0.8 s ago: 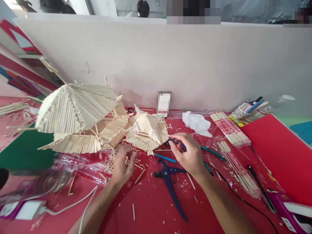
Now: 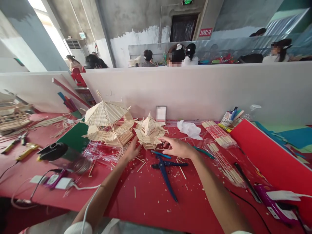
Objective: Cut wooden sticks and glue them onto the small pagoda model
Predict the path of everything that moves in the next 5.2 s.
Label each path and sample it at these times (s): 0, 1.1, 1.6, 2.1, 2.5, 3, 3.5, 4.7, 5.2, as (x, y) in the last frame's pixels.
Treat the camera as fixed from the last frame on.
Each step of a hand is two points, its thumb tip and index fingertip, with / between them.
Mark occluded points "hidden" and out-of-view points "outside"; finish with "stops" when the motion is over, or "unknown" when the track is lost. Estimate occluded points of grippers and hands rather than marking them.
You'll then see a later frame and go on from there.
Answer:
right hand: (163, 152)/(158, 140) (165, 145)/(164, 142) (166, 143)/(164, 140) (166, 142)/(165, 139) (166, 142)/(166, 139) (164, 142)/(163, 139) (169, 136)/(166, 135) (179, 150)/(178, 153) unknown

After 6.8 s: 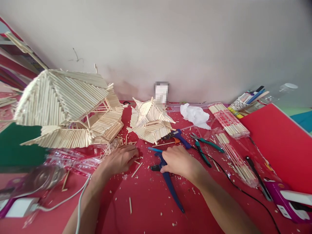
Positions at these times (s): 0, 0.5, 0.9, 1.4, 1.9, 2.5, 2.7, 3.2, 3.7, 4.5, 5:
left hand: (134, 157)/(137, 159) (139, 155)/(137, 160) (144, 158)/(144, 158) (145, 157)/(146, 159) (145, 152)/(146, 154) (142, 154)/(144, 156) (142, 156)/(143, 158) (142, 152)/(141, 157) (146, 156)/(146, 157) (146, 157)/(145, 160) (147, 159)/(145, 160)
right hand: (162, 170)/(167, 161) (162, 170)/(168, 162) (150, 160)/(150, 158) (146, 159)/(151, 162) (146, 152)/(153, 160) (145, 155)/(149, 161) (146, 156)/(147, 160) (151, 159)/(156, 166) (150, 154)/(153, 161) (151, 157)/(153, 160) (151, 158)/(153, 162)

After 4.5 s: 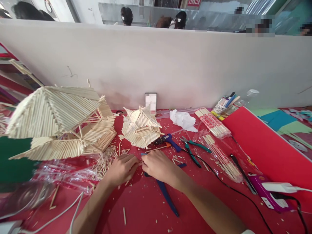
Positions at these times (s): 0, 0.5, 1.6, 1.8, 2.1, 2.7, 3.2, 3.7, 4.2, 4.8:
short wooden stick: (128, 171) (128, 171) (128, 171) (128, 171) (128, 171) (128, 171) (139, 171) (148, 176) (148, 173) (142, 165)
left hand: (139, 163)/(138, 166) (139, 164)/(138, 167) (139, 166)/(136, 167) (138, 166)/(135, 168) (122, 152)/(125, 151) (128, 166)/(130, 166) (137, 170)/(137, 171) (153, 177)/(150, 173) (151, 171)/(149, 168) (145, 164)/(144, 168)
right hand: (144, 163)/(146, 166) (144, 164)/(146, 168) (139, 166)/(142, 167) (140, 166)/(143, 169) (140, 164)/(143, 168) (154, 172)/(153, 168) (148, 175)/(144, 170) (151, 166)/(150, 168) (156, 162)/(155, 165) (168, 149)/(167, 151)

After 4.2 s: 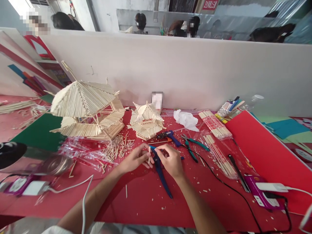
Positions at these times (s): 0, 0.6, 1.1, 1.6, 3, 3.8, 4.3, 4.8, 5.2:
light blue marker pen: (153, 148) (153, 148) (153, 148) (153, 148) (153, 148) (158, 142) (160, 142) (163, 146) (170, 143)
short wooden stick: (149, 155) (145, 148) (144, 145) (143, 141) (151, 141) stops
left hand: (152, 155)/(151, 154) (148, 148)/(146, 153) (146, 147)/(148, 149) (144, 143)/(142, 150) (152, 141)/(153, 146) stops
right hand: (157, 149)/(156, 152) (169, 141)/(168, 144) (162, 144)/(160, 147) (162, 145)/(161, 148) (164, 148)/(163, 152) (166, 150)/(158, 142) (162, 145)/(160, 145) (162, 151)/(166, 147) (176, 149)/(167, 142)

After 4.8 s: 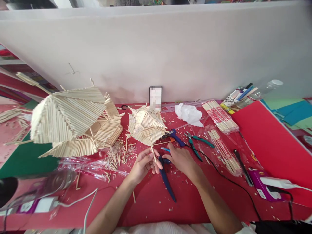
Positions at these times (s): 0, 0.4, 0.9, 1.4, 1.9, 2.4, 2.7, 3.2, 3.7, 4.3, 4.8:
light blue marker pen: (166, 150) (174, 149) (183, 154) (171, 145) (169, 146) (169, 146) (169, 146) (170, 146) (176, 144) (167, 154) (169, 158)
left hand: (155, 153)/(157, 156) (155, 153)/(157, 156) (155, 153)/(157, 156) (155, 152)/(157, 156) (155, 153)/(157, 157) (155, 153)/(157, 157) (155, 153)/(157, 157) (155, 152)/(157, 156) (155, 153)/(157, 157) (156, 159)/(156, 165) (158, 162)/(156, 162)
right hand: (166, 154)/(169, 148) (180, 154)/(170, 146) (173, 154)/(168, 153) (160, 147)/(158, 145) (159, 148)/(157, 148) (159, 148)/(158, 147) (159, 148)/(158, 146) (160, 148)/(158, 147) (165, 147)/(163, 146) (167, 153)/(159, 150) (162, 162)/(161, 159)

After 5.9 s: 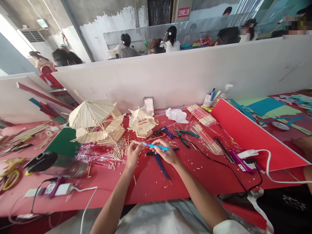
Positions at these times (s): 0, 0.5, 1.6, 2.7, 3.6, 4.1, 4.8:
light blue marker pen: (158, 147) (157, 147) (161, 141) (157, 144) (162, 144) stops
dark blue cutting pliers: (158, 159) (158, 159) (158, 159) (158, 159) (153, 153) (150, 153) (149, 153)
left hand: (142, 143)/(140, 145) (144, 144)/(142, 147) (149, 147)/(146, 148) (144, 145)/(143, 144) (139, 143)/(137, 143) (139, 145)/(138, 145) (140, 151)/(137, 140)
right hand: (154, 146)/(152, 146) (153, 148)/(152, 146) (157, 141)/(156, 142) (155, 150)/(156, 146) (154, 154)/(147, 147) (149, 152)/(143, 147) (150, 153)/(144, 152)

